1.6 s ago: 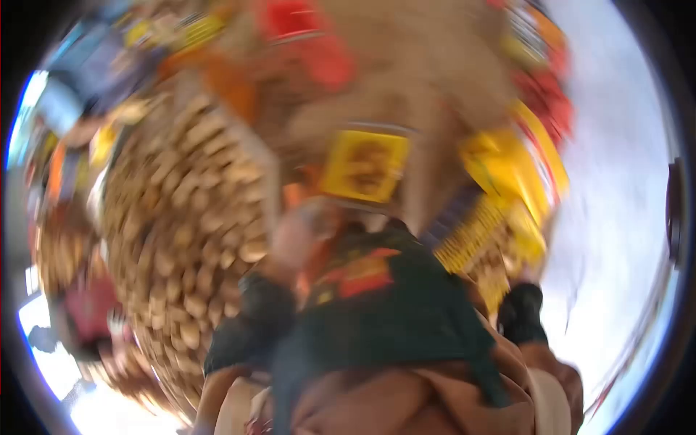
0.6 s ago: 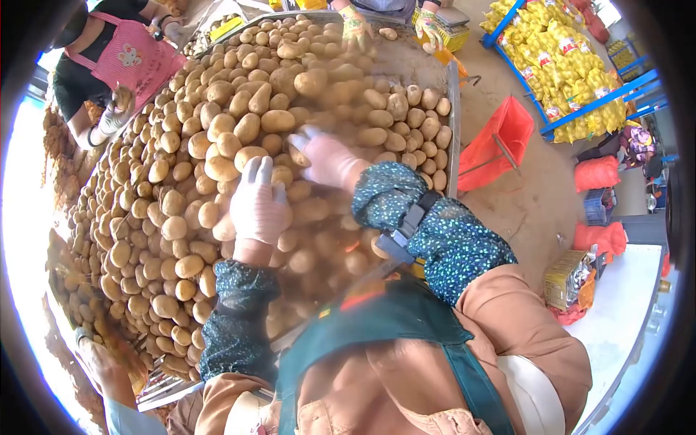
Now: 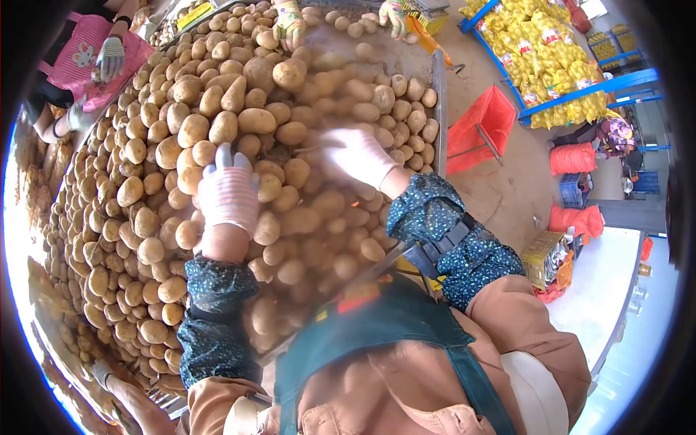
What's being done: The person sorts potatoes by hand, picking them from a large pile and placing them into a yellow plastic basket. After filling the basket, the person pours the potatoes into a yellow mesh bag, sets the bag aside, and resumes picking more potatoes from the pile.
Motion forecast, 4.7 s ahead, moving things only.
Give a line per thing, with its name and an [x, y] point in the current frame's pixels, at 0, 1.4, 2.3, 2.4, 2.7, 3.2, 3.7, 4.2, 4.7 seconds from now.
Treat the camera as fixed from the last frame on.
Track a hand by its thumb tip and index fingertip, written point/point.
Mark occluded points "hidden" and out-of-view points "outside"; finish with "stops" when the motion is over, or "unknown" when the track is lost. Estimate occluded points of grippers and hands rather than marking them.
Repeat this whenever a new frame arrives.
pair of potatoes: [321, 156] [461, 267] [467, 285] [462, 283] [453, 270] hidden hidden hidden hidden
potato: [225, 163] [353, 214] [413, 238] [421, 230] hidden hidden hidden hidden hidden
handful of potatoes: hidden hidden hidden hidden hidden hidden hidden [198, 193] [177, 237]
left hand: [254, 180]/[240, 157] [421, 250]/[412, 230] [479, 262]/[475, 258] [475, 259]/[470, 253] [427, 286]/[424, 265] [373, 290]/[365, 274] [350, 258]/[344, 233] [231, 205]/[208, 175] [158, 254]/[168, 226]
right hand: [326, 151]/[323, 141] [478, 265]/[443, 241] [469, 284]/[460, 269] [467, 282]/[458, 268] [457, 274]/[453, 264] [464, 254]/[465, 247] [450, 280]/[449, 274] [418, 230]/[415, 220] [296, 215]/[284, 190]

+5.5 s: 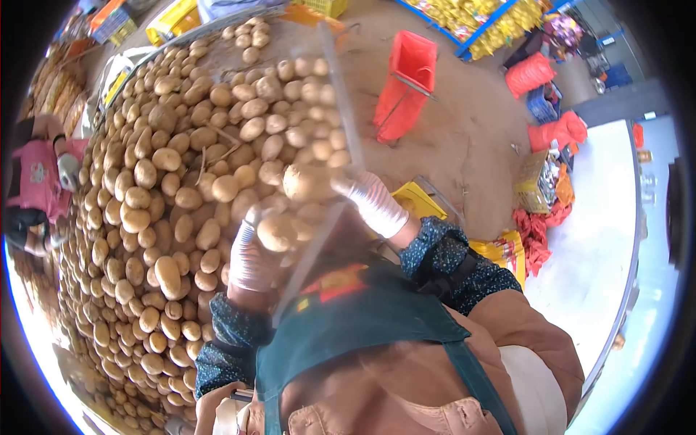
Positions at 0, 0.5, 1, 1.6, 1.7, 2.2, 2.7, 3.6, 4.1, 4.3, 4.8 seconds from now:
yellow mesh bag with potatoes: [415, 204] [415, 204] [415, 204] [415, 204] [415, 204] [405, 212] [390, 220] [406, 234] [389, 238] [402, 239] [475, 242]
handful of potatoes: [283, 231] [356, 235] [395, 237] hidden hidden hidden hidden hidden hidden hidden hidden
large potato: [310, 183] [440, 224] [431, 237] hidden hidden hidden hidden hidden hidden hidden hidden
left hand: [251, 208]/[278, 208] [394, 207]/[400, 219] [397, 224]/[393, 224] [387, 217]/[376, 205] [386, 210]/[377, 193] [384, 199]/[376, 188] [372, 202]/[365, 200] [375, 222]/[368, 221] [369, 227]/[369, 229] [385, 230]/[383, 230] [444, 242]/[444, 242]
right hand: [333, 180]/[323, 178] [445, 227]/[440, 224] [439, 243]/[439, 238] [448, 240]/[446, 234] [450, 234]/[447, 232] [437, 219]/[439, 223] [488, 193]/[490, 190] [405, 265]/[399, 270] [382, 272]/[382, 266] [398, 272]/[397, 269] [489, 263]/[485, 260]

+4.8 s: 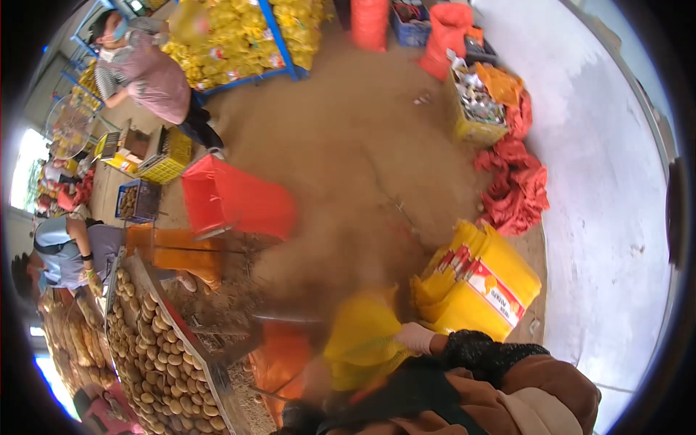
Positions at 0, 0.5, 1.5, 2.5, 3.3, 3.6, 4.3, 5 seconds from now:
yellow mesh bag with potatoes: [362, 340] [367, 274] [248, 109] [163, 105] [152, 118] [152, 125] [150, 125] [142, 114]
left hand: [325, 362]/[329, 359] [338, 302]/[340, 296] [255, 149]/[255, 153] [167, 121]/[167, 120] [152, 133]/[154, 132] [150, 139]/[152, 138] [145, 150]/[147, 158] [219, 99]/[221, 99]
right hand: [400, 348]/[396, 344] [415, 288]/[413, 285] [273, 84]/[278, 89] [168, 92]/[173, 91] [167, 102]/[169, 102] [165, 111]/[167, 111] [151, 105]/[155, 104] [136, 107]/[136, 111]

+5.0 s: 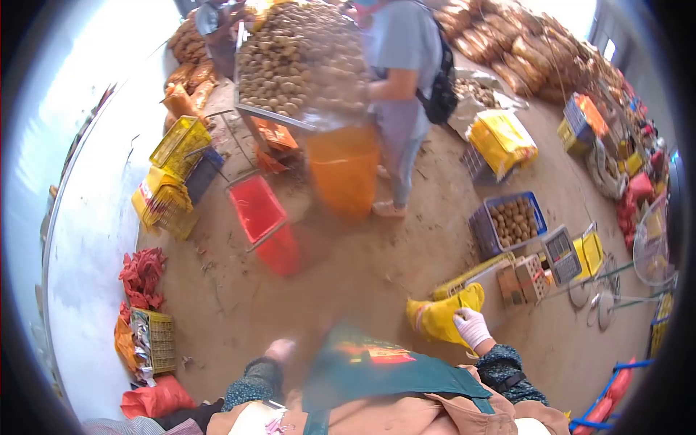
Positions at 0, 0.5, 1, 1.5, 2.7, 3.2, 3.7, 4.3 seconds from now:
yellow mesh bag with potatoes: [446, 315] hidden hidden hidden hidden [377, 270] stops
empty yellow mesh bag: hidden hidden hidden hidden [156, 194] [156, 194] [154, 189] [123, 153]
left hand: [293, 342]/[294, 344] [225, 319]/[230, 320] [214, 339]/[219, 341] [194, 310]/[199, 311] [151, 221]/[154, 222] [158, 169]/[158, 168] [159, 169]/[161, 168] [103, 135]/[106, 132]
right hand: [454, 318]/[456, 313] [130, 234]/[113, 215] [141, 139]/[130, 134] [125, 90]/[120, 85] [185, 168]/[190, 164] [143, 85]/[146, 79] [155, 123]/[160, 121] [148, 135]/[153, 137]

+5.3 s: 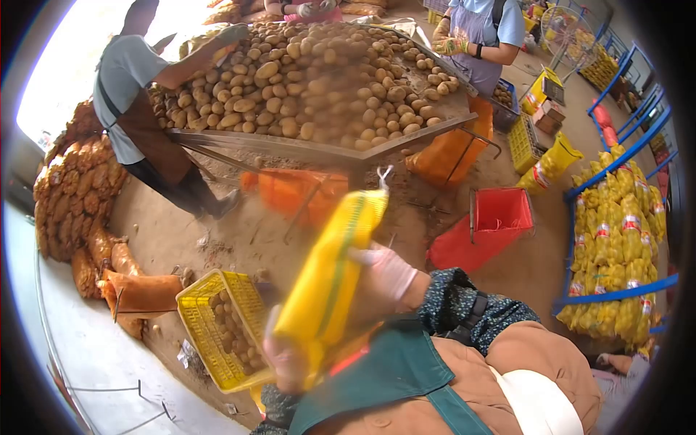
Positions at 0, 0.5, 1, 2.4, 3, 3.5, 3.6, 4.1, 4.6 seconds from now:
empty yellow mesh bag: [328, 277] [361, 237] [348, 234] [295, 235] [322, 227] [291, 221] [294, 226] [338, 238] [360, 258]
left hand: [290, 335]/[281, 309] [296, 267]/[299, 242] [347, 251]/[350, 239] [302, 196]/[302, 202] [294, 184]/[304, 179] [317, 202]/[333, 204] [323, 204]/[333, 209] [359, 208]/[368, 213] [380, 221]/[390, 226]
right hand: [351, 251]/[341, 245] [326, 250]/[331, 243] [351, 254]/[351, 246] [296, 210]/[301, 210] [359, 227]/[363, 231] [307, 222]/[314, 225] [298, 231]/[309, 232] [331, 259]/[333, 261] [359, 287]/[369, 289]

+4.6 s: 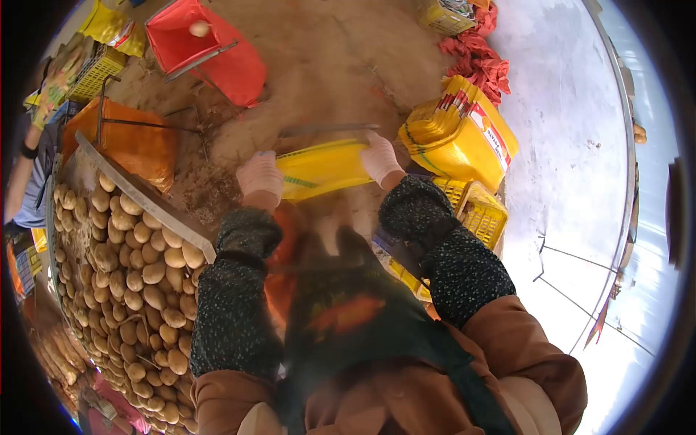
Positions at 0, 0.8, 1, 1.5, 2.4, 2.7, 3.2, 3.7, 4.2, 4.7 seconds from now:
empty yellow mesh bag: [322, 169] [319, 145] [323, 146] [324, 182] [318, 212] [316, 203] [313, 217] [301, 235] stops
oblong potato: hidden hidden hidden hidden hidden hidden hidden hidden [213, 432] outside
left hand: [272, 171]/[270, 155] [268, 142]/[272, 131] [270, 152]/[270, 135] [269, 202]/[255, 187] [266, 233]/[258, 239] [267, 222]/[258, 229] [276, 248]/[268, 237] [313, 353]/[304, 347] [225, 428]/[205, 434] outside
right hand: [362, 150]/[357, 137] [352, 138]/[348, 130] [351, 141]/[348, 129] [364, 196]/[373, 169] [352, 234]/[365, 224] [343, 220]/[355, 217] [346, 232]/[357, 207] [325, 258]/[299, 248] [200, 399]/[177, 398] [194, 378]/[189, 366]

